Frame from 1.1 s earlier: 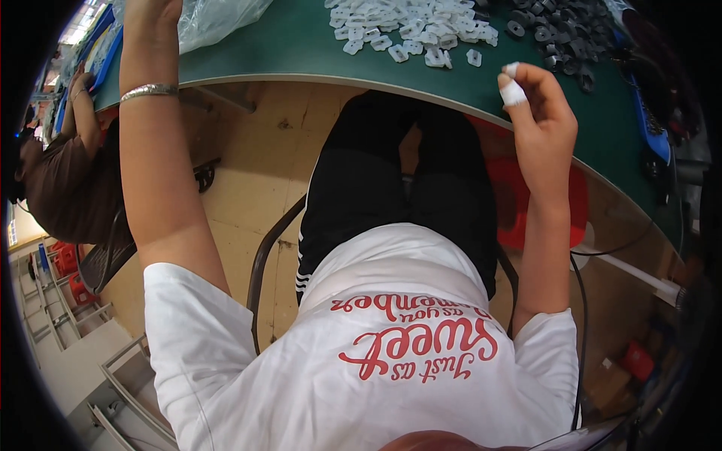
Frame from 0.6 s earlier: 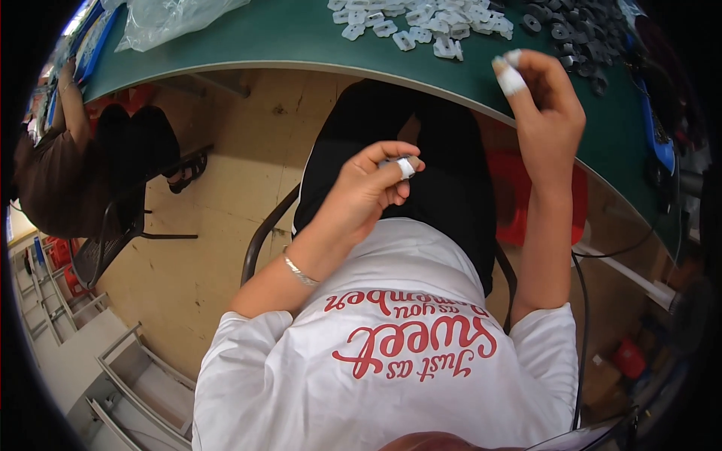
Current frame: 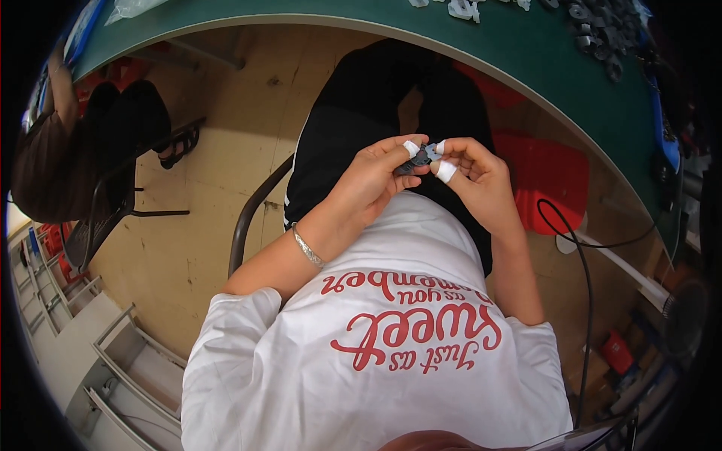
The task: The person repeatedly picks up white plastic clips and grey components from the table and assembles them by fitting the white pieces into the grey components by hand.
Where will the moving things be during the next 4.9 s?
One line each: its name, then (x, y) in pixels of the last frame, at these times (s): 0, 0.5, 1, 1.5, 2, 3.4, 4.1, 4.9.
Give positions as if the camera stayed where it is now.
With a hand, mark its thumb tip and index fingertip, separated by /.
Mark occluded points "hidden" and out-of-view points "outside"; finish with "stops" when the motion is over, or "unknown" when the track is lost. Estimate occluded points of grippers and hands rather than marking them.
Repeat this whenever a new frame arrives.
white plastic clip: (433, 151) (429, 153) (425, 153) (421, 158) hidden (428, 170) hidden hidden
white plastic clip: (474, 12) (474, 12) (474, 12) (474, 12) (474, 12) (474, 12) (464, 13) (436, 144)
left hand: (412, 143)/(425, 143) (411, 149)/(422, 147) (412, 152)/(422, 143) (410, 154)/(419, 147) (413, 169)/(424, 157) (419, 161)/(429, 156) unknown
right hand: (442, 164)/(441, 152) (451, 160)/(444, 150) (439, 157)/(440, 140) (432, 158)/(424, 147) (435, 169)/(431, 160) (437, 169)/(432, 152) (485, 30)/(488, 14) (448, 149)/(436, 129)

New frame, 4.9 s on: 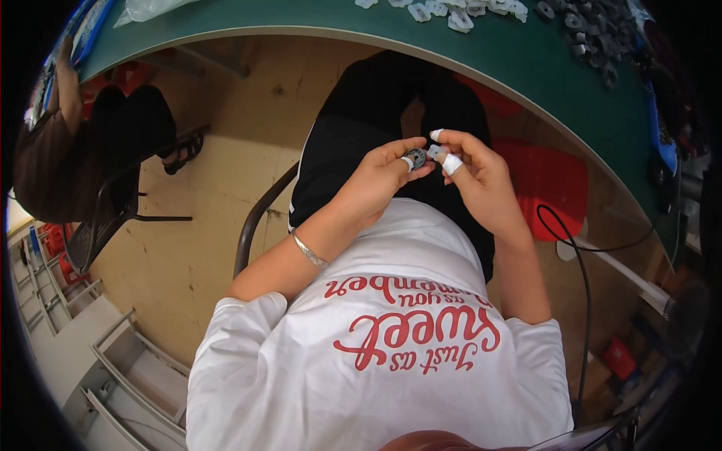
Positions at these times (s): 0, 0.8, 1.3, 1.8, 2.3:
white plastic clip: (437, 153) (426, 162) (427, 165) (422, 160) (418, 171)
left hand: (412, 161)/(427, 146) (416, 170)/(421, 147) (418, 170)/(423, 155) (415, 170)/(422, 152) (410, 179)/(421, 163)
right hand: (449, 158)/(437, 139) (438, 172)/(435, 160) (438, 175)/(439, 165) (432, 168)/(440, 160) (431, 177)/(428, 168)

